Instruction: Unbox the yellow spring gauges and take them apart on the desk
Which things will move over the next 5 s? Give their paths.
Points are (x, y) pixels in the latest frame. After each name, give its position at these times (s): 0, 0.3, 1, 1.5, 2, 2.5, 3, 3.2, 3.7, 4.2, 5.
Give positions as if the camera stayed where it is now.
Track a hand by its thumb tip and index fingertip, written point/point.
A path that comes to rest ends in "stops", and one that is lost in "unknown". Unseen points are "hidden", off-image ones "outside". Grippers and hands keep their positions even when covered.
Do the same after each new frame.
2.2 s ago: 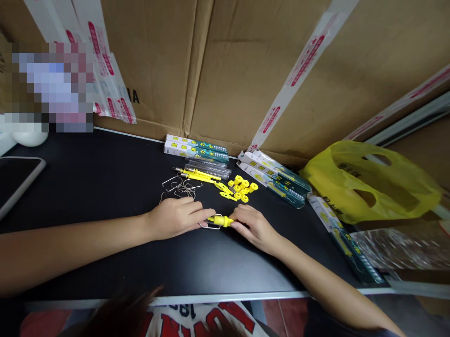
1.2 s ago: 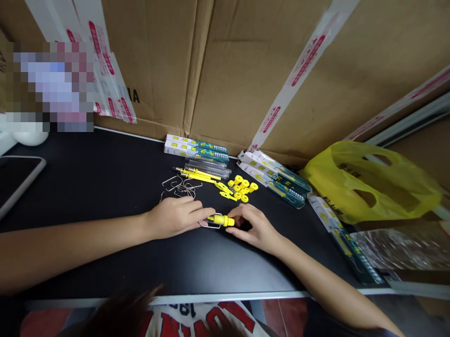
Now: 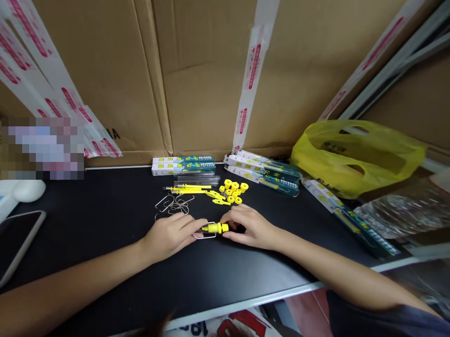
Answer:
small yellow adjusting nut: (225, 227) (225, 228) (226, 227) (225, 225) (225, 226) (225, 225) (225, 226) (224, 225) (225, 224) (226, 225) (234, 199)
right hand: (224, 237)/(222, 226) (224, 233)/(224, 226) (224, 236)/(226, 225) (225, 236)/(225, 222) (225, 239)/(223, 221) (224, 232)/(223, 224) (223, 236)/(223, 220) (225, 226)/(228, 229) (225, 229)/(225, 228) (228, 228)/(227, 227) (237, 203)/(237, 200)

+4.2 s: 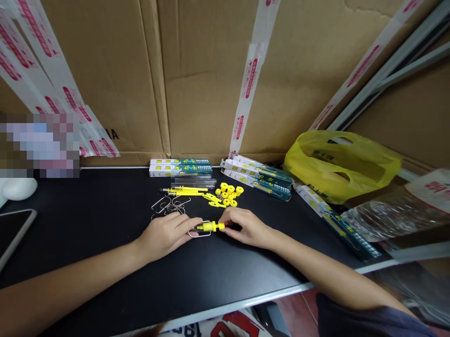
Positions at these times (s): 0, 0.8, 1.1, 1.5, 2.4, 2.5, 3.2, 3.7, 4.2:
yellow spring gauge rod with hook: (199, 227) (199, 230) (199, 230) (199, 229) (198, 228) (198, 228) (179, 223) (179, 228) (179, 229)
small yellow adjusting nut: (221, 227) (230, 202) (225, 196) hidden hidden hidden hidden hidden hidden
clear plastic gauge tube: (200, 227) (200, 230) (199, 230) (200, 229) (199, 228) (199, 228) (192, 223) (197, 227) (196, 227)
left hand: (194, 233)/(201, 222) (193, 234)/(201, 223) (193, 235)/(201, 223) (193, 233)/(201, 223) (194, 232)/(200, 222) (193, 230)/(199, 221) (187, 224)/(203, 209) (192, 229)/(206, 216) (193, 231)/(204, 216)
right hand: (223, 230)/(223, 229) (232, 206)/(232, 203) (224, 199)/(223, 197) (215, 192)/(215, 192) (210, 235)/(208, 226) (212, 232)/(208, 223) (209, 242)/(200, 229) (206, 236)/(205, 237) (207, 242)/(202, 240)

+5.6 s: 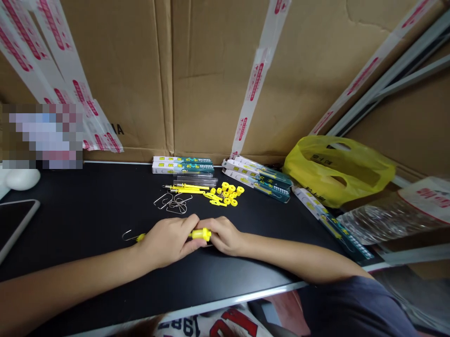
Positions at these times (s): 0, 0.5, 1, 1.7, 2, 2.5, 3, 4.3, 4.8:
yellow spring gauge rod with hook: (176, 237) (175, 225) (175, 225) (170, 229) (175, 234) (175, 234) (176, 230) (194, 226) (196, 224)
metal wire loop handle: (209, 242) (202, 227) (201, 227) (202, 225) (203, 215) (192, 210) (183, 208) hidden hidden
yellow end cap: (202, 234) (196, 218) (197, 218) (195, 216) (198, 225) (204, 237) (203, 229) (205, 224) (207, 222)
clear plastic gauge tube: (191, 235) (186, 221) (185, 221) (189, 220) (191, 230) (196, 237) (195, 230) (195, 226) (197, 224)
left hand: (205, 237)/(193, 232) (198, 222)/(189, 221) (198, 222)/(193, 222) (197, 216)/(182, 233) (200, 223)/(188, 241) (196, 238)/(197, 233) (193, 233)/(200, 224) (193, 228)/(199, 220) (194, 227)/(198, 219)
right hand: (206, 231)/(194, 230) (197, 216)/(190, 217) (196, 216)/(190, 219) (196, 220)/(192, 224) (198, 207)/(195, 211) (194, 207)/(186, 197) (198, 207)/(185, 199) (206, 233)/(208, 222) (209, 230)/(212, 221)

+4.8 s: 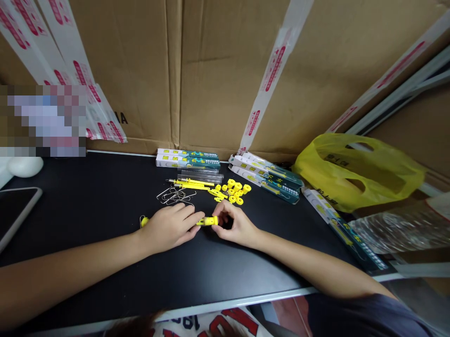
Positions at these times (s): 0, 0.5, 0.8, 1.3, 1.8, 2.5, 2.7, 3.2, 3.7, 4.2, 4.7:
yellow end cap: (212, 221) (214, 221) (216, 219) (217, 217) (220, 215) (236, 198) (252, 193) (248, 193) stops
right hand: (213, 228)/(217, 220) (218, 227)/(219, 220) (218, 224)/(219, 218) (218, 222)/(221, 216) (220, 219)/(223, 213) (236, 201)/(232, 195) (252, 195)/(252, 189) (250, 198)/(252, 195) (216, 230)/(212, 218) (214, 228)/(212, 224) (217, 222)/(215, 220)

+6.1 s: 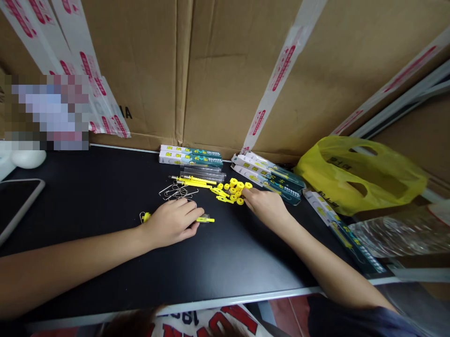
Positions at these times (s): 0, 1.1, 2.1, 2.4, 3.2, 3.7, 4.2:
yellow spring gauge rod with hook: (202, 220) (205, 214) (199, 216) (199, 217) (200, 219) (199, 220) (193, 233)
clear plastic gauge tube: (202, 219) (214, 212) (233, 200) (238, 183) (207, 168) stops
left hand: (197, 222)/(201, 215) (201, 218)/(208, 207) (202, 219)/(200, 212) (201, 220)/(199, 218) (200, 220)/(198, 220) (194, 222)/(200, 219) (199, 233)/(208, 230)
right hand: (246, 199)/(248, 198) (227, 209)/(232, 218) (262, 183)/(259, 192) (264, 171)/(257, 175) (222, 170)/(225, 165) (220, 173)/(218, 169) (216, 199)/(209, 196)

